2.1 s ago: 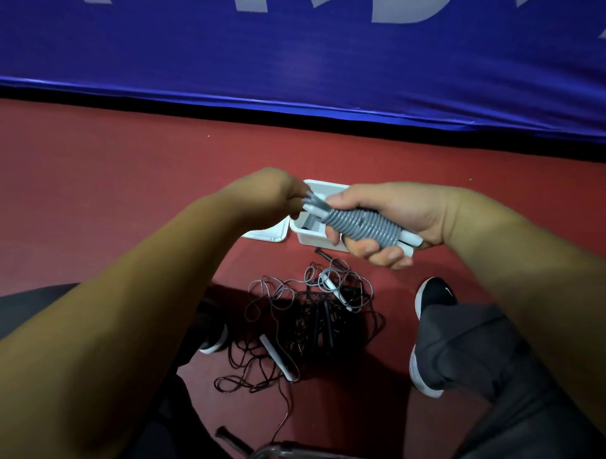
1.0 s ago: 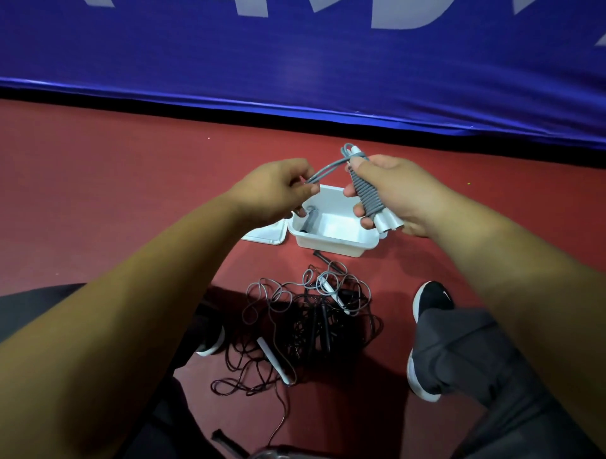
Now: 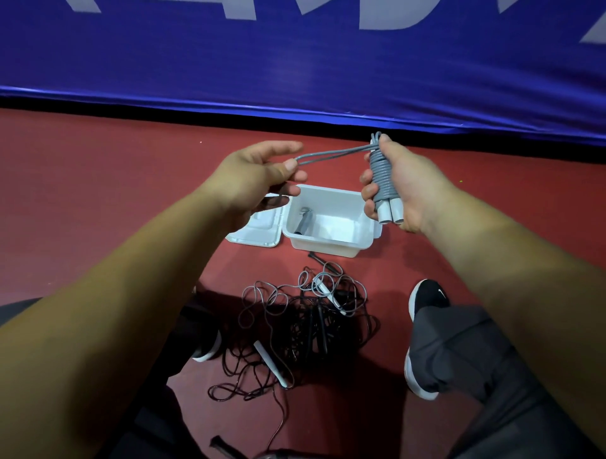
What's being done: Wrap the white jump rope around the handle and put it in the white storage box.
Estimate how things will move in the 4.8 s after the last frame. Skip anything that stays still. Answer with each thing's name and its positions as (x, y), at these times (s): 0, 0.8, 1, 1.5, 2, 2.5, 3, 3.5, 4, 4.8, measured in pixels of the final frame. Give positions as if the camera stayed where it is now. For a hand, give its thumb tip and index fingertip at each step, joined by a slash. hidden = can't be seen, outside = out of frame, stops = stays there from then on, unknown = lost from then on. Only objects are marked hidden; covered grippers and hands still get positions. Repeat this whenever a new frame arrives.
white jump rope with grey cord: (383, 178) (353, 218) (335, 258) (338, 254) (346, 210) (349, 203) (345, 205) (332, 222) (339, 221) (338, 219)
left hand: (293, 167)/(302, 154) (277, 219)/(284, 216) (283, 209)/(297, 209) (312, 181)/(326, 183) (300, 199)/(307, 188) (299, 200)/(306, 189) (283, 161)/(288, 160) (288, 190)/(288, 193) (283, 187)/(285, 179) (302, 189)/(301, 186)
right hand: (377, 136)/(367, 160) (314, 187)/(317, 220) (293, 239)/(295, 278) (297, 232)/(303, 246) (322, 206)/(322, 190) (337, 155)/(326, 180) (329, 161)/(319, 184) (307, 186)/(308, 211) (322, 182)/(316, 203) (322, 178)/(314, 198)

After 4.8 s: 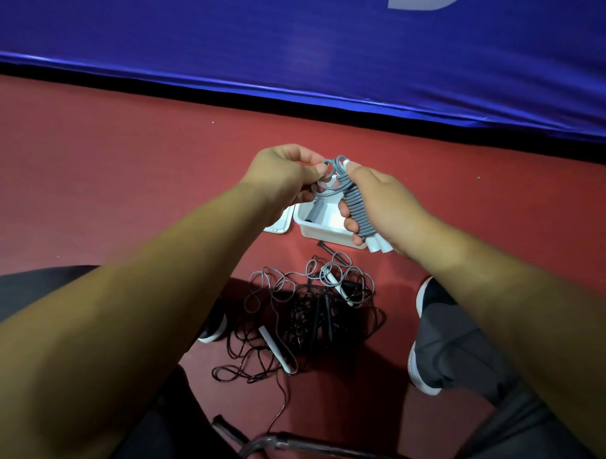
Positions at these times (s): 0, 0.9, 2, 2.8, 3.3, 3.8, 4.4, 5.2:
white jump rope with grey cord: (359, 207) (357, 210) (368, 187) (381, 174) (373, 189) (375, 195) (383, 200) (378, 199)
left hand: (322, 173)/(322, 171) (321, 178)/(323, 172) (328, 158)/(327, 146) (346, 142)/(351, 141) (339, 144)/(343, 147) (346, 147)/(358, 145) (344, 137)/(352, 150) (316, 173)/(331, 179)
right hand: (346, 163)/(336, 184) (343, 167)/(332, 188) (347, 140)/(341, 166) (368, 125)/(359, 148) (355, 142)/(350, 167) (349, 156)/(354, 179) (345, 171)/(356, 192) (358, 189)/(375, 177)

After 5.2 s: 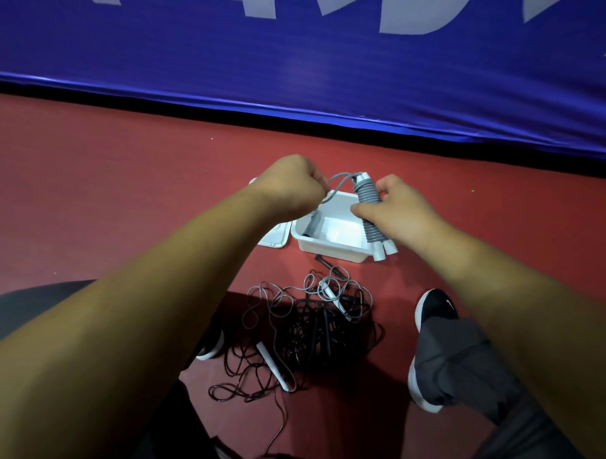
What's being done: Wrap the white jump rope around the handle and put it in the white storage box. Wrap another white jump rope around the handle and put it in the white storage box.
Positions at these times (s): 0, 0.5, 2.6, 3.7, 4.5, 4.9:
white jump rope with grey cord: (372, 216) (347, 213) (325, 229) stops
white jump rope with grey cord: (300, 310) (300, 310) (300, 310) (301, 303) (300, 304) (302, 290)
left hand: (312, 191)/(326, 198) (311, 205)/(319, 203) (316, 219)/(315, 220) (286, 293)/(277, 285) (282, 289)/(287, 284) (288, 261)/(292, 258)
right hand: (353, 207)/(369, 195) (325, 216)/(340, 194) (337, 228)/(333, 228) (335, 295)/(332, 302) (327, 296)/(325, 303) (325, 268)/(320, 268)

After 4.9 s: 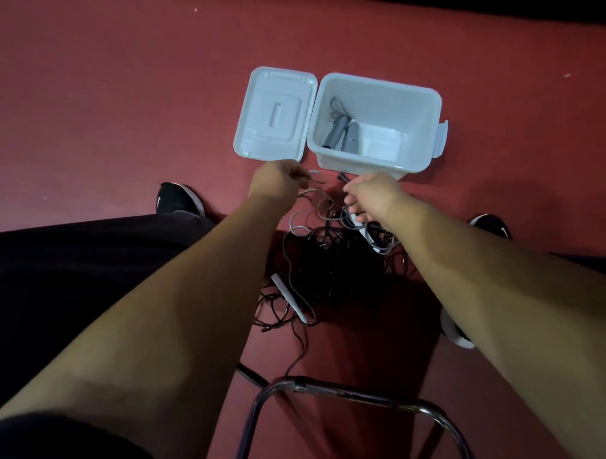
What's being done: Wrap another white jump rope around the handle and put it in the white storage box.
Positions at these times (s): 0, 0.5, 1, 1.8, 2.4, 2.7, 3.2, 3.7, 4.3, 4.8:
white jump rope with grey cord: (322, 218) (348, 221) (403, 173) (428, 137) (476, 136) (434, 96) (405, 66) (393, 58) (423, 76) (437, 94)
left hand: (303, 183)/(309, 178) (342, 59)/(358, 62) unknown
right hand: (352, 191)/(346, 191) (350, 169)/(364, 86) (427, 54)/(405, 61) outside (527, 22)/(500, 39) (429, 63)/(413, 60) (394, 43)/(404, 26) outside outside (439, 63)/(395, 73)

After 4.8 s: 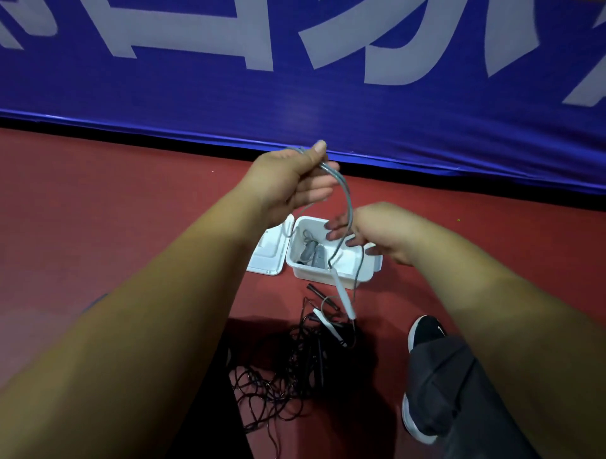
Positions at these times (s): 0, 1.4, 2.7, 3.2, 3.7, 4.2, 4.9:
white jump rope with grey cord: (342, 246) (326, 249) (310, 231) (325, 234) (314, 234) (311, 239) (310, 230)
left hand: (325, 146)/(327, 160) (349, 242)/(344, 250) (308, 151)/(319, 190) (340, 213)/(344, 222) (316, 150)/(328, 166) (331, 201)/(334, 230) (325, 163)/(332, 187)
right hand: (344, 232)/(327, 234) (378, 175)/(368, 186) (329, 183)/(327, 189) (389, 155)/(377, 157) (331, 234)/(325, 241) (362, 180)/(351, 184) (350, 242)/(333, 235)

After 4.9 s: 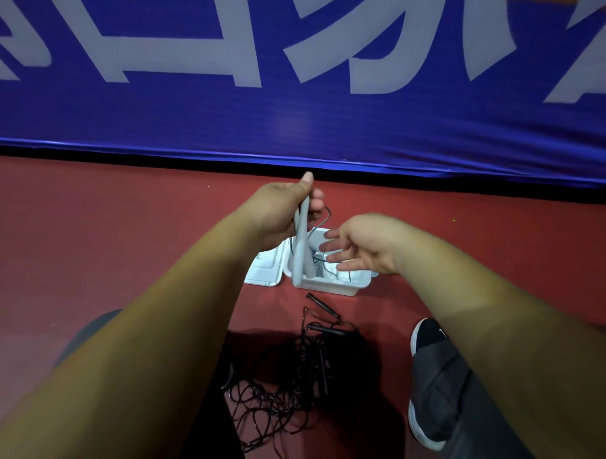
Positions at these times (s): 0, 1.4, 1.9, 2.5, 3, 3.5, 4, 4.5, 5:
white jump rope with grey cord: (301, 241) (319, 221) (337, 209) (339, 195) (334, 192) (327, 192) (327, 198) (342, 181) (392, 153)
left hand: (312, 175)/(320, 198) (294, 198)/(304, 203) (305, 191)/(312, 200) (312, 183)/(314, 176) (317, 171)/(316, 176) (306, 173)/(301, 177) (308, 185)/(303, 182) (301, 204)/(308, 213) (334, 223)/(343, 235)
right hand: (342, 251)/(325, 244) (317, 249)/(324, 248) (341, 224)/(342, 230) (328, 220)/(326, 211) (306, 218)/(310, 210) (298, 209)/(324, 219) (305, 221)/(312, 223) (318, 194)/(314, 204) (362, 154)/(351, 161)

